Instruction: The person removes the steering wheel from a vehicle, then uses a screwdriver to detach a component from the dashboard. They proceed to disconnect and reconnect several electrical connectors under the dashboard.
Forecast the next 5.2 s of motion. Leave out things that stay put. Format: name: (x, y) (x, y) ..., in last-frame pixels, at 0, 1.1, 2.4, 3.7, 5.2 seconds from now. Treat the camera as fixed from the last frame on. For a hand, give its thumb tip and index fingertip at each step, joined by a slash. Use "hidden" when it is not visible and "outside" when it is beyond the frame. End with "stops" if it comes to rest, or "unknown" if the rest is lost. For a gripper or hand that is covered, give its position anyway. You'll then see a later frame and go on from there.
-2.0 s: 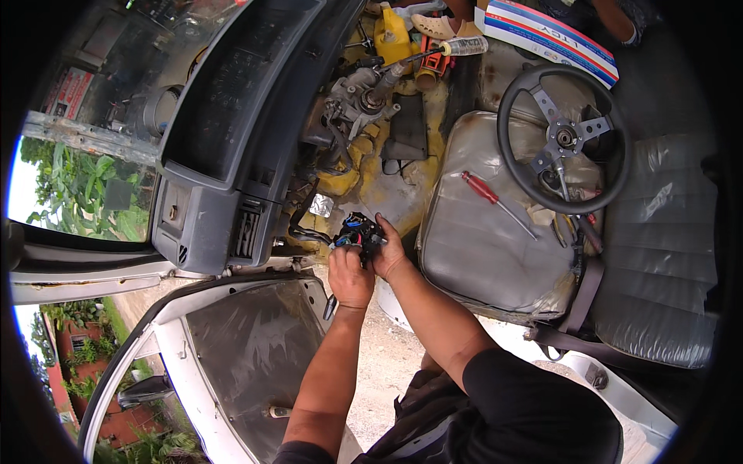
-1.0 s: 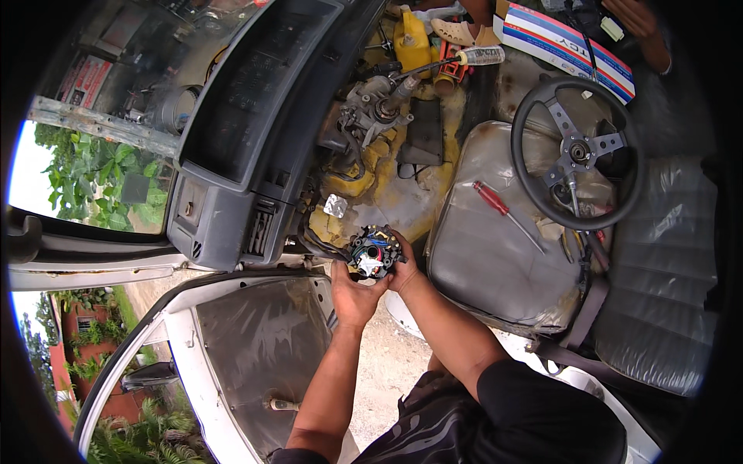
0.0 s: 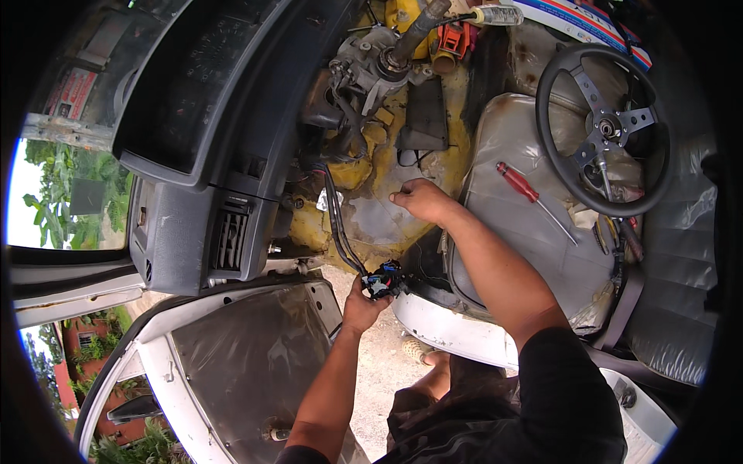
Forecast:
black combination switch assembly: (382, 280) (388, 223) stops
white connector with colored wires: hidden (292, 172) hidden (311, 157) (378, 157)
left hand: (391, 298)/(368, 277) (378, 240)/(351, 220) (352, 222)/(338, 209) (363, 221)/(354, 209) (367, 236)/(356, 219)
right hand: (393, 196)/(404, 198) (421, 209)/(426, 193) (296, 169)/(298, 144) (311, 157)/(307, 136) (338, 151)/(339, 148)

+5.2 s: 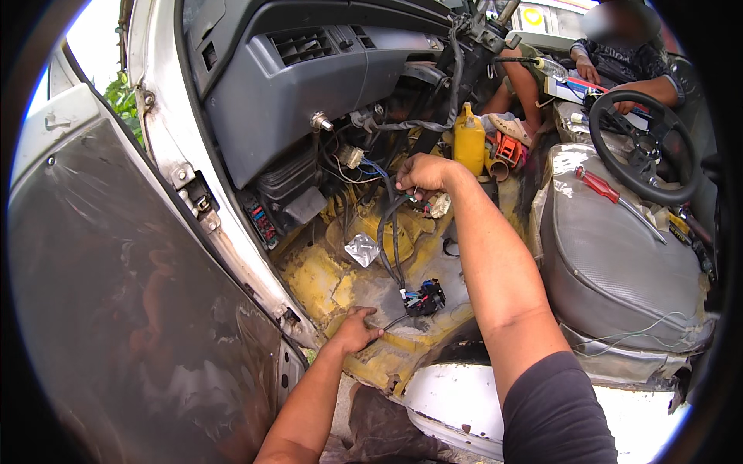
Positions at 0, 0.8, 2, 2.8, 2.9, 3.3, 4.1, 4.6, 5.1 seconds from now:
white connector with colored wires: (438, 205) (399, 235) (288, 267) (297, 235) (293, 235) (299, 236) (313, 238) (420, 303) (344, 247)
left hand: (381, 332)/(373, 310) (381, 334)/(374, 312) (318, 262)/(300, 233) (337, 241)/(332, 229) (335, 240)/(332, 232) (337, 242)/(335, 234) (352, 252)/(350, 243) (409, 304)/(417, 290) (374, 270)/(370, 261)
right hand: (398, 186)/(399, 187) (389, 188)/(388, 184) (387, 186)/(387, 190) (386, 188)/(388, 193) (386, 188)/(388, 193) (386, 188)/(388, 193) (384, 189)/(388, 193) (383, 187)/(379, 185) (382, 186)/(379, 185)

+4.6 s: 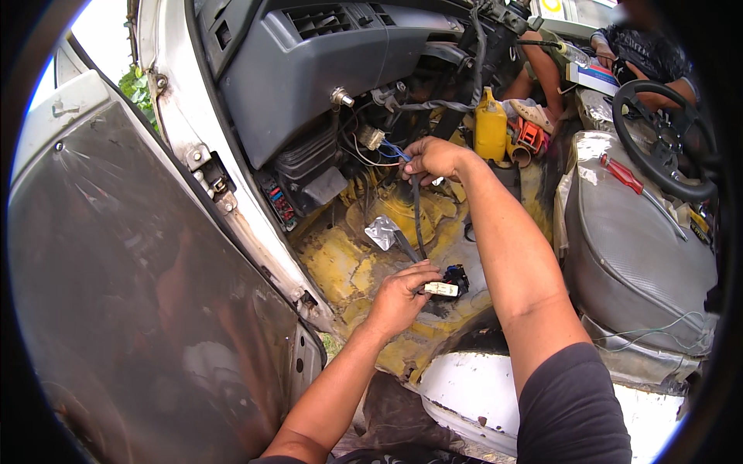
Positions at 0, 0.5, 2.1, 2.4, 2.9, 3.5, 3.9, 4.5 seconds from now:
white connector with colored wires: (440, 289) (364, 230) (345, 225) (346, 221) (349, 220) (364, 218) (377, 218) (389, 224)
left hand: (428, 290)/(437, 275) (394, 253)/(390, 244) (376, 245)/(373, 240) (376, 242)/(373, 237) (377, 243)/(375, 237) (377, 242)/(380, 236) (380, 243)/(384, 239) (389, 248)/(391, 246)

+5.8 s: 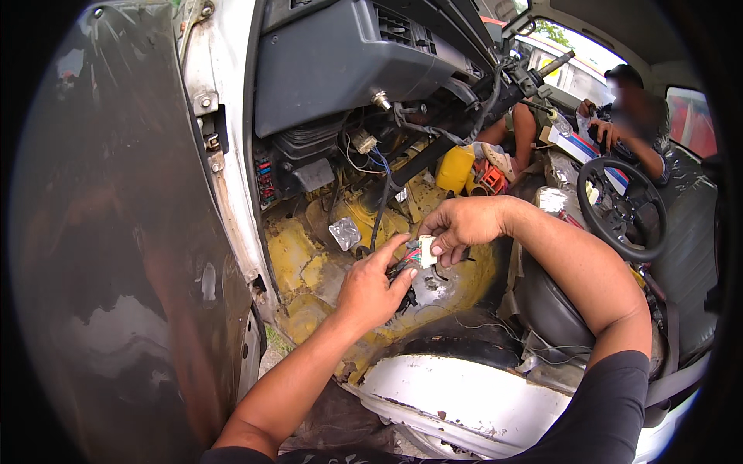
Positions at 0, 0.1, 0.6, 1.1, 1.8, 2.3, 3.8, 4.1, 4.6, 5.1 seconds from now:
white connector with colored wires: (427, 251) (424, 251) (423, 259) (423, 263) (427, 258) (418, 250) (417, 252) (416, 234) (413, 217) (416, 214)
left hand: (407, 271)/(404, 243) (407, 269)/(405, 235) (410, 279)/(400, 253) (402, 280)/(398, 268) (410, 287)/(406, 278) (400, 273)/(394, 271) (392, 264)/(393, 259) (350, 268)/(339, 253) (319, 321)/(314, 299) (321, 326)/(319, 303)
right hand: (431, 253)/(423, 250) (427, 252)/(416, 251) (429, 255)/(413, 254) (427, 260)/(413, 250) (441, 274)/(414, 258) (435, 262)/(407, 252) (412, 240)/(412, 248) (418, 227)/(405, 225) (420, 214)/(404, 208) (422, 210)/(409, 205)

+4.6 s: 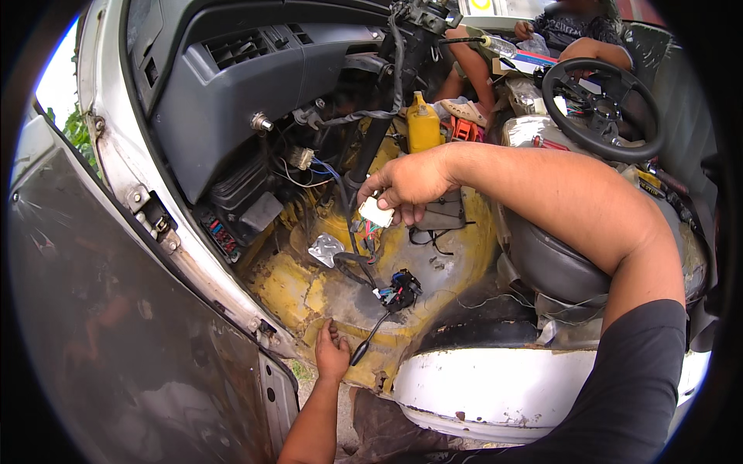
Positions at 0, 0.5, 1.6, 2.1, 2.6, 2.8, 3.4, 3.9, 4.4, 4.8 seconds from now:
white connector with colored wires: (376, 211) (378, 207) (369, 202) (334, 210) (349, 209) (349, 207) (354, 218) (376, 230) (373, 245) (376, 231)
left hand: (342, 340)/(330, 320) (345, 343)/(335, 322) (340, 294)/(327, 280) (346, 257)/(332, 241) (341, 251)/(342, 248) (338, 243)/(332, 243) (344, 251)/(335, 237) (337, 247)/(345, 249) (326, 248)/(343, 249) (373, 273)/(348, 257)
right hand: (380, 205)/(365, 205) (381, 201)/(369, 200) (370, 193)/(366, 191) (345, 195)/(341, 210) (345, 243)/(353, 243) (344, 239)/(358, 242) (346, 252)/(373, 249) (377, 256)/(370, 239) (382, 273)/(367, 256) (369, 256)/(371, 241)

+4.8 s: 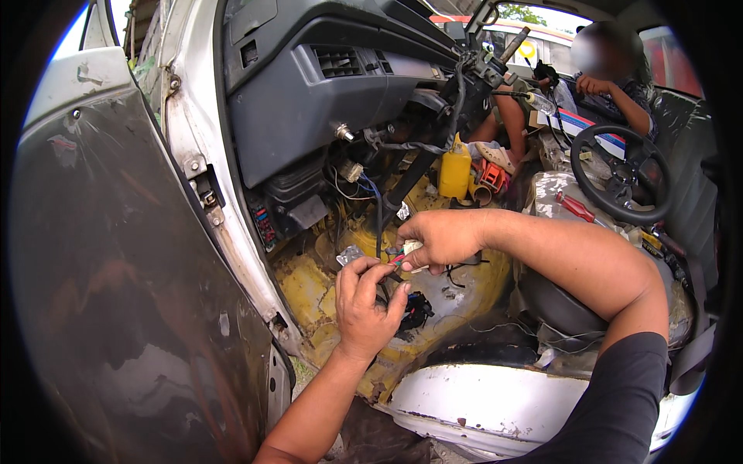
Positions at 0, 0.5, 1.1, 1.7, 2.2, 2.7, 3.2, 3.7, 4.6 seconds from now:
white connector with colored wires: (412, 249) (382, 254) (397, 258) (400, 257) (395, 240) (386, 246) (383, 239) (386, 235) (411, 268)
left hand: (402, 286)/(385, 268) (378, 270)/(377, 261) (397, 279)/(390, 272) (390, 276)/(388, 274) (368, 266)/(369, 267) (372, 262)/(366, 253) (374, 263)/(379, 254) (374, 261)/(367, 256) (389, 290)/(385, 270)
right hand: (402, 270)/(404, 258) (398, 270)/(377, 243) (396, 272)/(392, 273) (392, 291)/(394, 274) (395, 263)/(397, 264) (403, 285)/(378, 267) (399, 247)/(388, 247) (404, 269)/(415, 263) (473, 207)/(466, 206)

